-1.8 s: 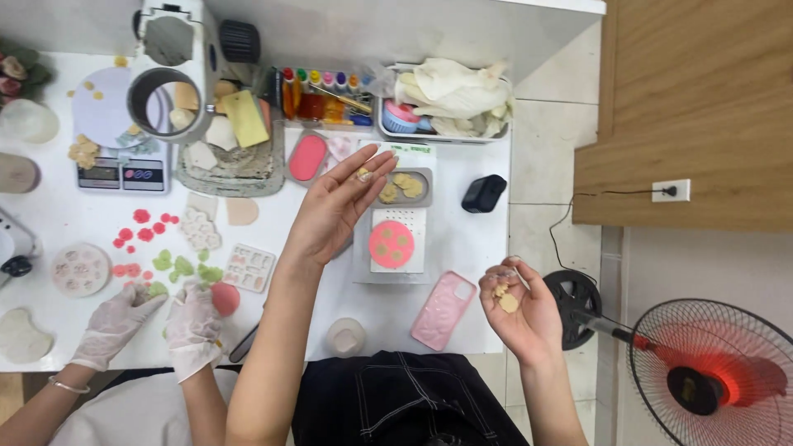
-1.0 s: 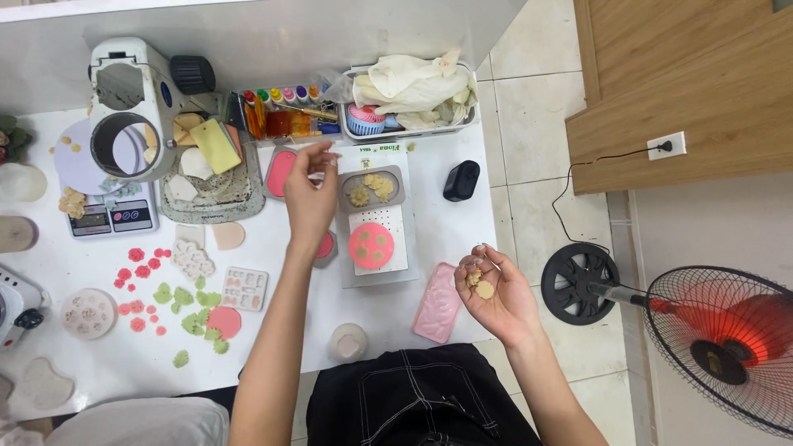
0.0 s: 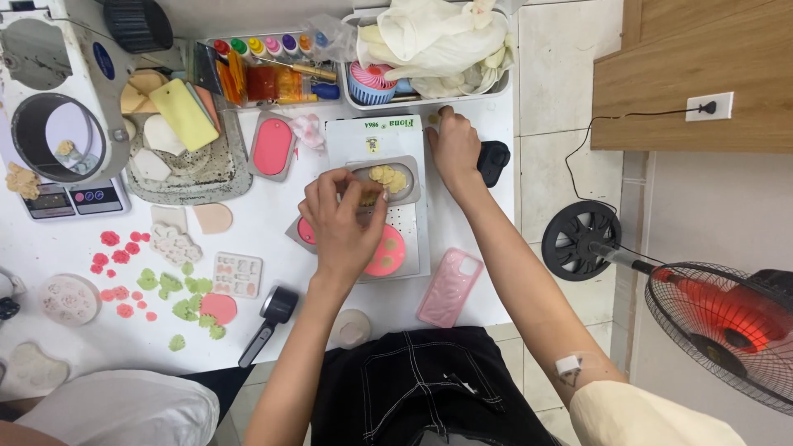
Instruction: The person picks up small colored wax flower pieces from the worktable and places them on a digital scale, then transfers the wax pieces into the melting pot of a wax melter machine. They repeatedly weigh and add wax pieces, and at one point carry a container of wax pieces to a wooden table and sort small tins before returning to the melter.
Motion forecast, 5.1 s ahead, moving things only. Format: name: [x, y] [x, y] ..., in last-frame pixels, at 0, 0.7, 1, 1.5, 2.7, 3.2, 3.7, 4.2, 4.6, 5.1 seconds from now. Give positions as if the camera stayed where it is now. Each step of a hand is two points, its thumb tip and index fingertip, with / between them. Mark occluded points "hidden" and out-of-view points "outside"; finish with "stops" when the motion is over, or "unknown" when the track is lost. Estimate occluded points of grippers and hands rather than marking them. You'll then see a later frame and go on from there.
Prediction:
left hand: [384, 200]/[374, 189] [319, 223]/[307, 210] [311, 232]/[298, 221] [314, 233]/[302, 220] [290, 251]/[279, 238] [272, 258]/[262, 244] [164, 246]/[142, 237] outside outside [0, 113]/outside
right hand: [430, 131]/[443, 117] [445, 134]/[448, 126] [436, 135]/[446, 116] [425, 134]/[433, 124] [436, 132]/[450, 130] [410, 180]/[423, 186] [421, 191]/[428, 209] [521, 220]/[519, 243] [552, 229]/[549, 252] [531, 221]/[530, 243]

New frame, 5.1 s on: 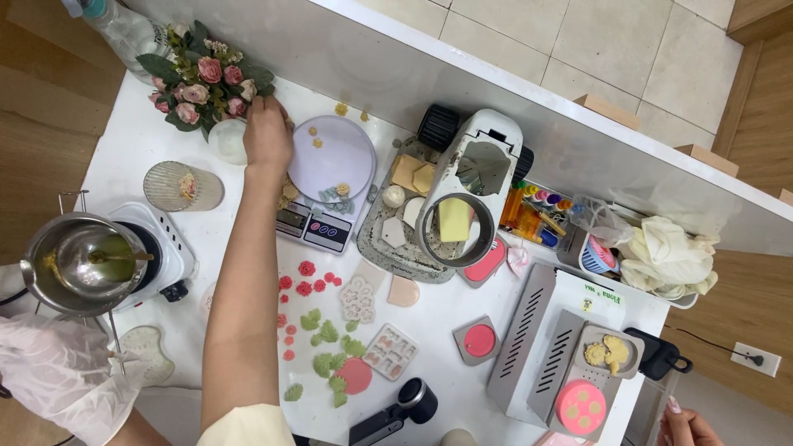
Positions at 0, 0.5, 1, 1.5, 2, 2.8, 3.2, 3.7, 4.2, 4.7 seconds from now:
small yellow wax flower: [299, 123] [306, 124] [317, 133] [321, 137] [316, 150] [592, 345] [621, 350] hidden hidden hidden
small yellow wax flower: [312, 130] [312, 130] [321, 134] [322, 138] [318, 150] [595, 346] [617, 348] hidden hidden hidden
small yellow wax flower: [317, 142] [317, 142] [321, 142] [325, 141] [322, 150] [601, 347] [620, 351] hidden hidden hidden
left hand: [285, 125]/[279, 113] [309, 130]/[315, 115] [328, 142]/[327, 129] [329, 146]/[329, 133] [328, 156]/[326, 144] [611, 359]/[610, 342] [619, 356]/[632, 339] [519, 330]/[519, 305] [345, 197]/[325, 174] [337, 178]/[317, 153]
right hand: [672, 402]/[664, 421] [671, 399]/[665, 423] [672, 401]/[665, 423] [676, 404]/[666, 423] [671, 399]/[664, 417] [682, 423]/[669, 442] [682, 428]/[670, 432] [609, 346]/[622, 347] [641, 351]/[641, 356] [651, 363]/[655, 371]

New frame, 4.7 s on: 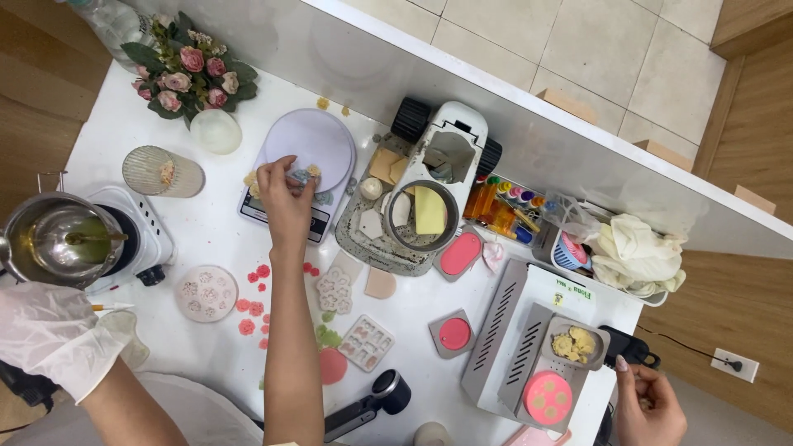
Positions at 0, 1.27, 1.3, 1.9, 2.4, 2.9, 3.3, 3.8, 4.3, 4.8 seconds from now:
handful of beige wax flowers: [646, 401] [648, 408] [648, 409] [643, 414] [644, 410] [644, 408] [645, 409] [644, 409] [620, 418] [594, 429]
left hand: [318, 180]/[297, 155] [307, 85]/[303, 76] [302, 84]/[300, 75] [345, 111]/[335, 105] [352, 116]/[344, 110] [352, 121]/[345, 118] [350, 126]/[335, 108] [356, 128]/[347, 117] [348, 128]/[343, 134] [474, 352]/[468, 344]
right hand: [622, 364]/[625, 373] [625, 373]/[628, 383] [624, 373]/[628, 383] [620, 378]/[623, 387] [621, 377]/[625, 381] [622, 376]/[624, 380] [623, 375]/[624, 382] [620, 377]/[623, 381] [620, 372]/[620, 375] [606, 399]/[582, 394]

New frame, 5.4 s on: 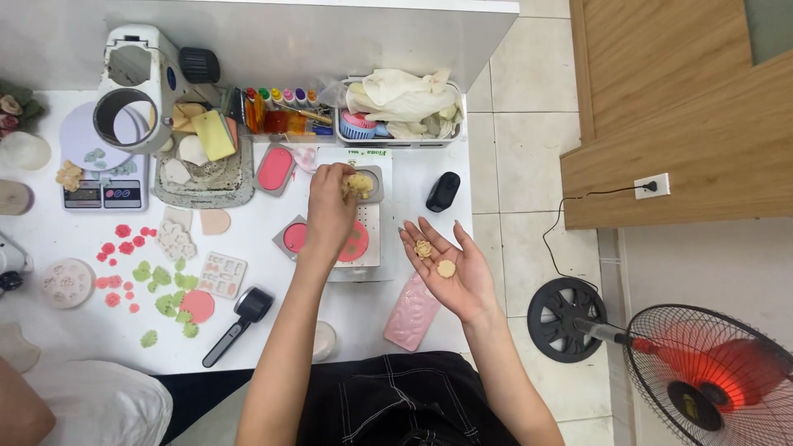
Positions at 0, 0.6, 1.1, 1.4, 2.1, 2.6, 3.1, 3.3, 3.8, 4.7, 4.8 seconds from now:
handful of beige wax flowers: [435, 259] [396, 173] [353, 177] [353, 177] hidden hidden hidden hidden hidden hidden hidden
cluster of tan wax flowers: [69, 176] [69, 176] [69, 176] [69, 176] [69, 176] [69, 176] [55, 168] [51, 164] [134, 179] [332, 214] [344, 189]
left hand: [352, 195]/[351, 173] [329, 225]/[319, 204] [296, 206]/[286, 181] [287, 190]/[282, 171] [257, 203]/[248, 186] [58, 211]/[24, 201] [64, 173]/[38, 152] [53, 165]/[39, 150] [48, 154]/[50, 159] [308, 195]/[329, 187] [326, 178]/[346, 173]
right hand: [455, 223]/[418, 219] [430, 138]/[393, 141] [386, 138]/[374, 136] [378, 137]/[366, 128] [382, 172]/[386, 156] [345, 205]/[345, 182] [426, 192]/[426, 194] [437, 200]/[438, 205] [462, 211]/[463, 221] [356, 186]/[336, 175] [382, 168]/[354, 162]

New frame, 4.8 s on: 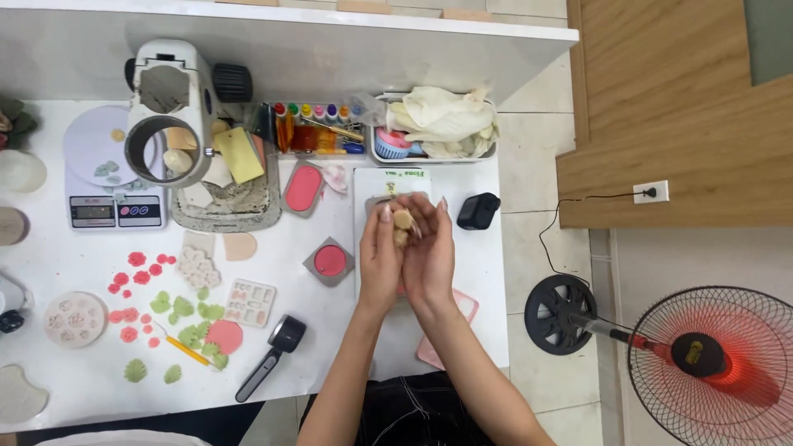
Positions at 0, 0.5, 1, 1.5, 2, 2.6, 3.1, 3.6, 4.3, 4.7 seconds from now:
cluster of tan wax flowers: [401, 225] [413, 212] [410, 219] [410, 219] [410, 219] [410, 219] [410, 219] [410, 219] [403, 228] [395, 220]
left hand: [388, 216]/[406, 210] [397, 200]/[418, 210] [368, 190]/[380, 196] [375, 206]/[374, 189] [432, 258]/[408, 241] [424, 255]/[410, 243] [426, 258]/[408, 247] [442, 278]/[429, 260] [407, 251]/[396, 204] [408, 250]/[377, 187]
right hand: [444, 206]/[412, 198] [447, 181]/[422, 187] [453, 174]/[432, 189] [486, 156]/[464, 165] [414, 164]/[402, 159] [445, 213]/[431, 199] [450, 249]/[446, 229] [437, 264]/[438, 255] [413, 254]/[412, 218] [420, 245]/[419, 220]

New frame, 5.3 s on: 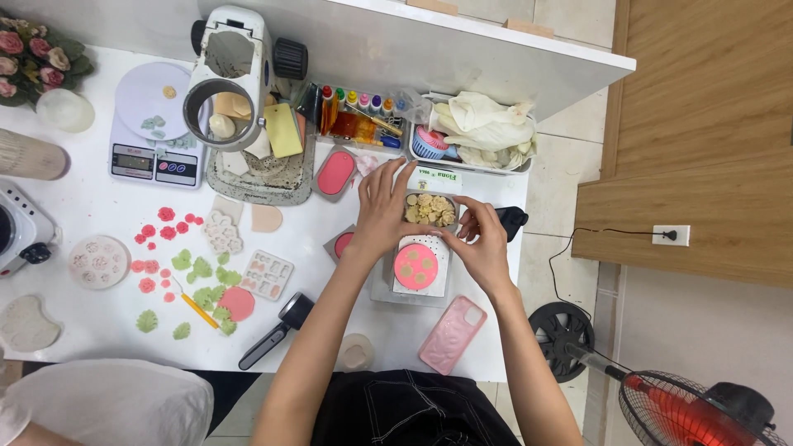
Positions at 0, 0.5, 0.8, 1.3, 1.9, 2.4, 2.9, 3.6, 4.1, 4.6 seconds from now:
round tan wax flower: [170, 92] [170, 92] [170, 92] [178, 86] [151, 188] [417, 207] hidden hidden hidden hidden
left hand: [436, 233]/[410, 163] [329, 215]/[319, 204] [150, 116]/[133, 107] [184, 97]/[172, 87] [162, 186]/[141, 187] [419, 218]/[410, 202] [324, 182]/[316, 176] [253, 109]/[240, 95] [245, 111]/[227, 97] [276, 212]/[243, 211]
right hand: [441, 233]/[453, 200] [442, 232]/[457, 203] [474, 226]/[485, 209] [488, 236]/[498, 224] [489, 234]/[498, 220] [476, 247]/[482, 231] [474, 243]/[479, 227] [489, 238]/[494, 225] [493, 243]/[497, 228] [488, 245]/[492, 231]

